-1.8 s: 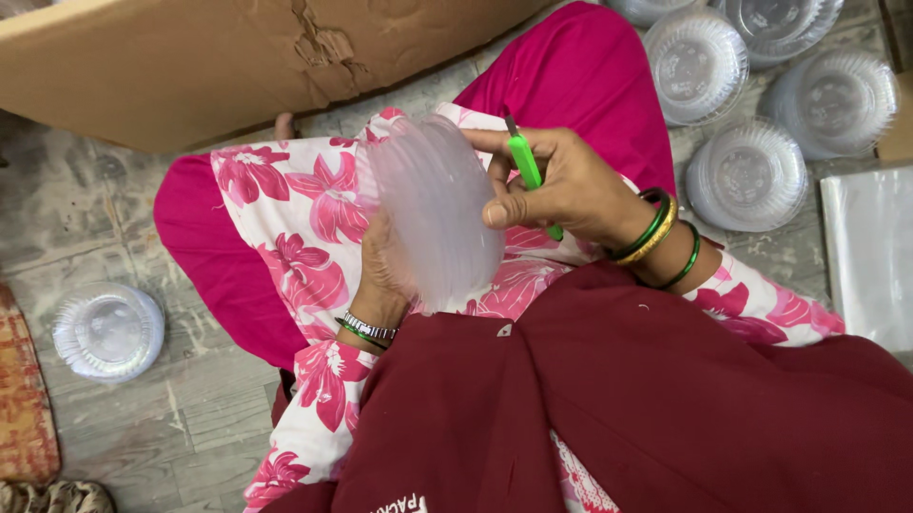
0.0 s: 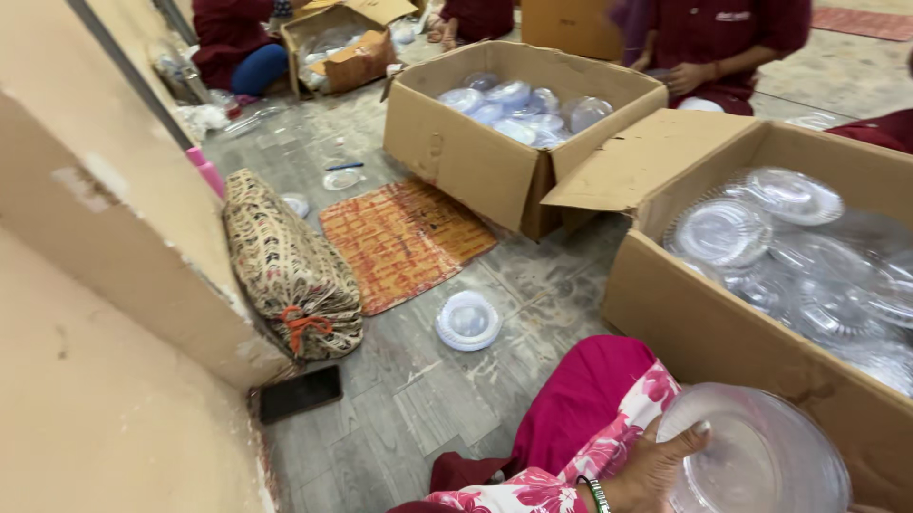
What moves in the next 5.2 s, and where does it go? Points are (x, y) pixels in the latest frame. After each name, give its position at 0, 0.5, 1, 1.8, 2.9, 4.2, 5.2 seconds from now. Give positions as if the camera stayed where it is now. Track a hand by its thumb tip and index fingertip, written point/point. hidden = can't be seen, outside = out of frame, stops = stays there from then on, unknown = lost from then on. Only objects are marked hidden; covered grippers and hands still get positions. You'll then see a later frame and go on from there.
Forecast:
stack of clear plastic plates: (752, 459) outside outside outside outside outside outside
left hand: (706, 431)/(702, 408) (754, 491)/(772, 474) outside outside outside outside outside

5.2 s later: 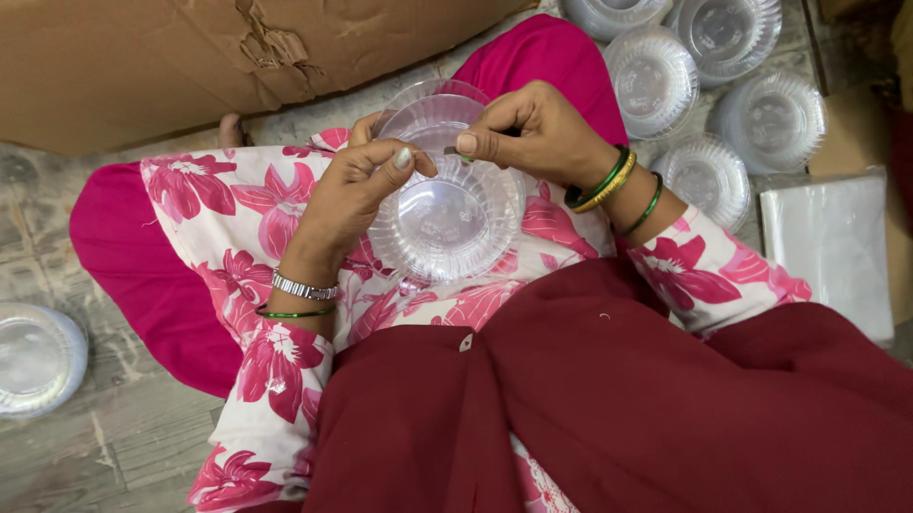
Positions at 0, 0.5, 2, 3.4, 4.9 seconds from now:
stack of clear plastic plates: (444, 207) (444, 209) (455, 204) (445, 199) (430, 189)
green utility knife: (492, 140) (493, 147) (494, 147) (500, 165) (525, 182)
left hand: (415, 157)/(431, 172) (403, 162)/(419, 178) (412, 163)/(428, 174) (394, 161)/(411, 172) (399, 189)/(376, 142)
right hand: (464, 146)/(473, 160) (472, 154)/(480, 163) (474, 165)/(479, 166) (482, 165)/(501, 179) (491, 208)/(481, 146)

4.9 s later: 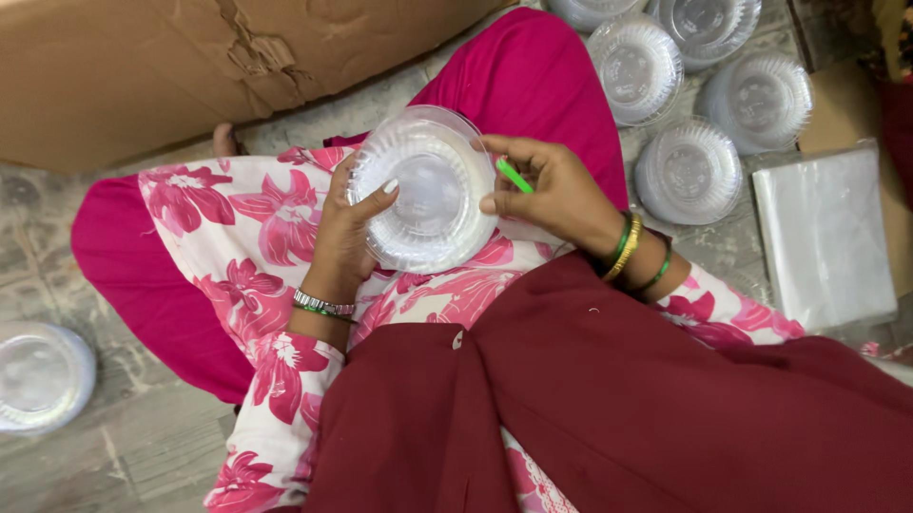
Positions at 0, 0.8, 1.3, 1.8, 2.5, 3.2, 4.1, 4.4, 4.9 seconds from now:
stack of clear plastic plates: (424, 190) (395, 234) (400, 225) (417, 211) (432, 216) (433, 230) (424, 207) (440, 162) (458, 133)
green utility knife: (516, 178) (494, 170) (459, 136) (501, 151) (514, 124) (545, 147) (528, 140) (534, 152) (529, 169)
left hand: (393, 191)/(368, 146) (383, 215)/(406, 162) (376, 207)/(424, 164) (368, 199)/(419, 150) (398, 200)/(410, 143) (419, 202)/(406, 152) (405, 188)/(392, 158) (379, 144)/(390, 130) (418, 164)/(370, 79)
right hand: (484, 205)/(472, 145) (464, 177)/(440, 161) (415, 140)/(379, 125) (432, 192)/(420, 134) (440, 166)/(440, 129) (470, 189)/(463, 155) (470, 135)/(457, 115) (484, 144)/(474, 149) (504, 123)/(484, 138)

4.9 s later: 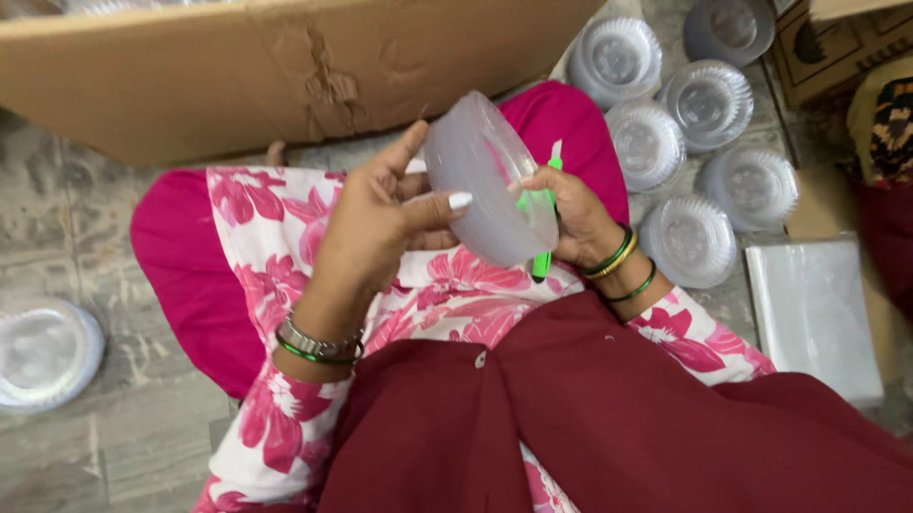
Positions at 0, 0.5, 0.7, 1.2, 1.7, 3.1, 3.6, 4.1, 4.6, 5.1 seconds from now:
stack of clear plastic plates: (489, 180) (505, 202) (497, 193) (419, 211) (442, 257) (484, 281) (486, 284) (484, 283) (474, 292) (451, 287)
green utility knife: (546, 221) (559, 192) (577, 189) (538, 268) (531, 271) (572, 170) (585, 167) (584, 168) (576, 174) (587, 175)
left hand: (458, 198)/(424, 123) (467, 206)/(453, 143) (460, 204)/(442, 150) (396, 210)/(398, 164) (405, 235)/(428, 192) (448, 273)/(478, 169) (457, 280)/(484, 170) (458, 276)/(483, 171) (449, 262)/(470, 184) (427, 258)/(438, 180)
right hand: (529, 178)/(508, 188) (540, 187)/(501, 173) (541, 186)/(518, 160) (485, 309)/(494, 205) (482, 313)/(475, 193) (522, 197)/(505, 177) (524, 202)/(520, 186) (521, 201)/(518, 188) (521, 212)/(512, 199) (512, 214)/(503, 199)

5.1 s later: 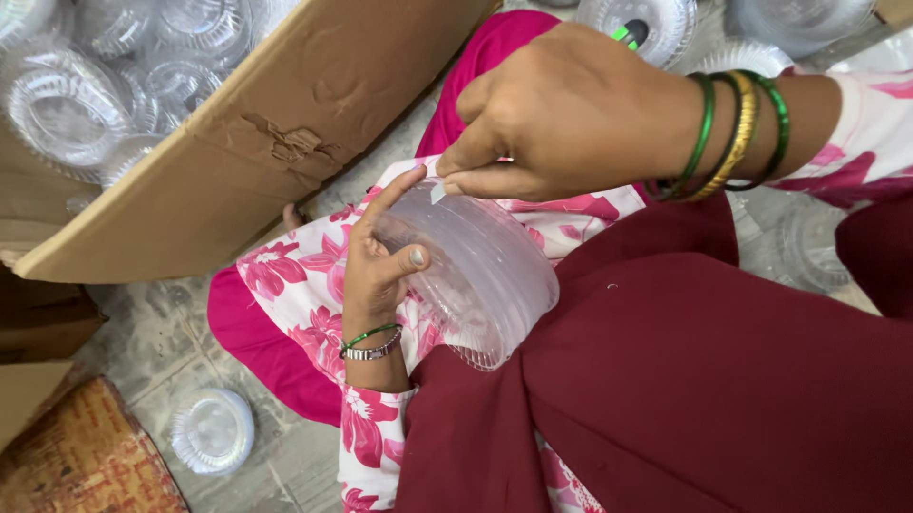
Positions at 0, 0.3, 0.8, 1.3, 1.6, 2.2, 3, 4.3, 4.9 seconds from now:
stack of clear plastic plates: (468, 271) (465, 273) (470, 274) (465, 270) (469, 274) (464, 273) (456, 265) (437, 205) (594, 122)
green utility knife: (528, 114) (525, 116) (524, 123) (561, 117) (555, 122) (584, 138) (592, 152) (509, 169) (689, 150)
left hand: (427, 259)/(419, 176) (428, 256)/(416, 171) (434, 254)/(423, 177) (429, 254)/(414, 180) (432, 252)/(419, 181) (425, 250)/(412, 184) (417, 243)/(405, 184) (409, 213)/(384, 184) (574, 138)/(524, 68)
right hand: (470, 191)/(459, 179) (463, 186)/(458, 178) (467, 196)/(465, 178) (489, 199)/(479, 186) (491, 194)/(478, 183) (513, 211)/(502, 196) (508, 219)/(508, 194) (480, 225)/(497, 121) (656, 133)/(621, 95)

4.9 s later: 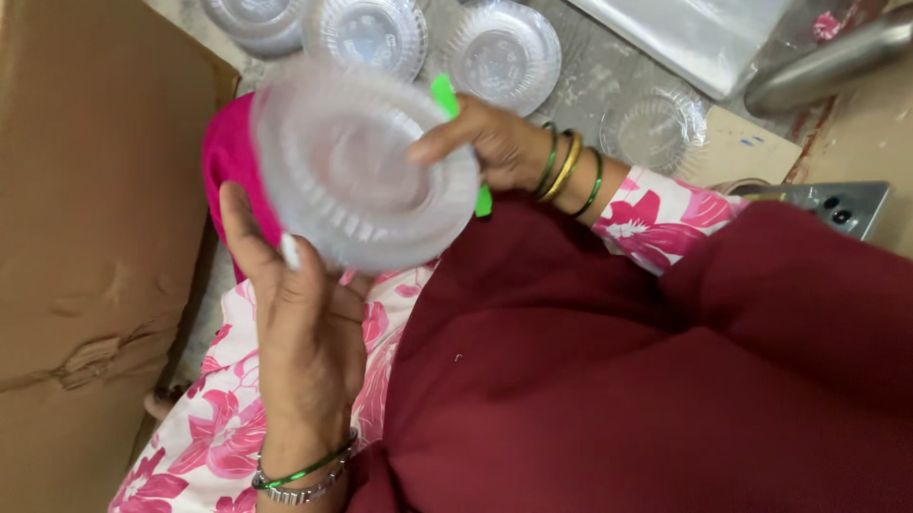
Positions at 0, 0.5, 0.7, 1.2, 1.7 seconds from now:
stack of clear plastic plates: (365, 165) (640, 53) (625, 63) (579, 53) (588, 55)
green utility knife: (462, 143) (723, 79) (701, 101) (653, 84) (650, 63)
left hand: (302, 244)/(239, 179) (163, 383)/(181, 331) (99, 445)/(129, 401) (95, 433)/(121, 398) (118, 414)/(148, 398)
right hand: (419, 150)/(378, 122) (699, 32)/(684, 27) (666, 54)/(661, 52) (606, 51)/(619, 49) (609, 68)/(641, 69)

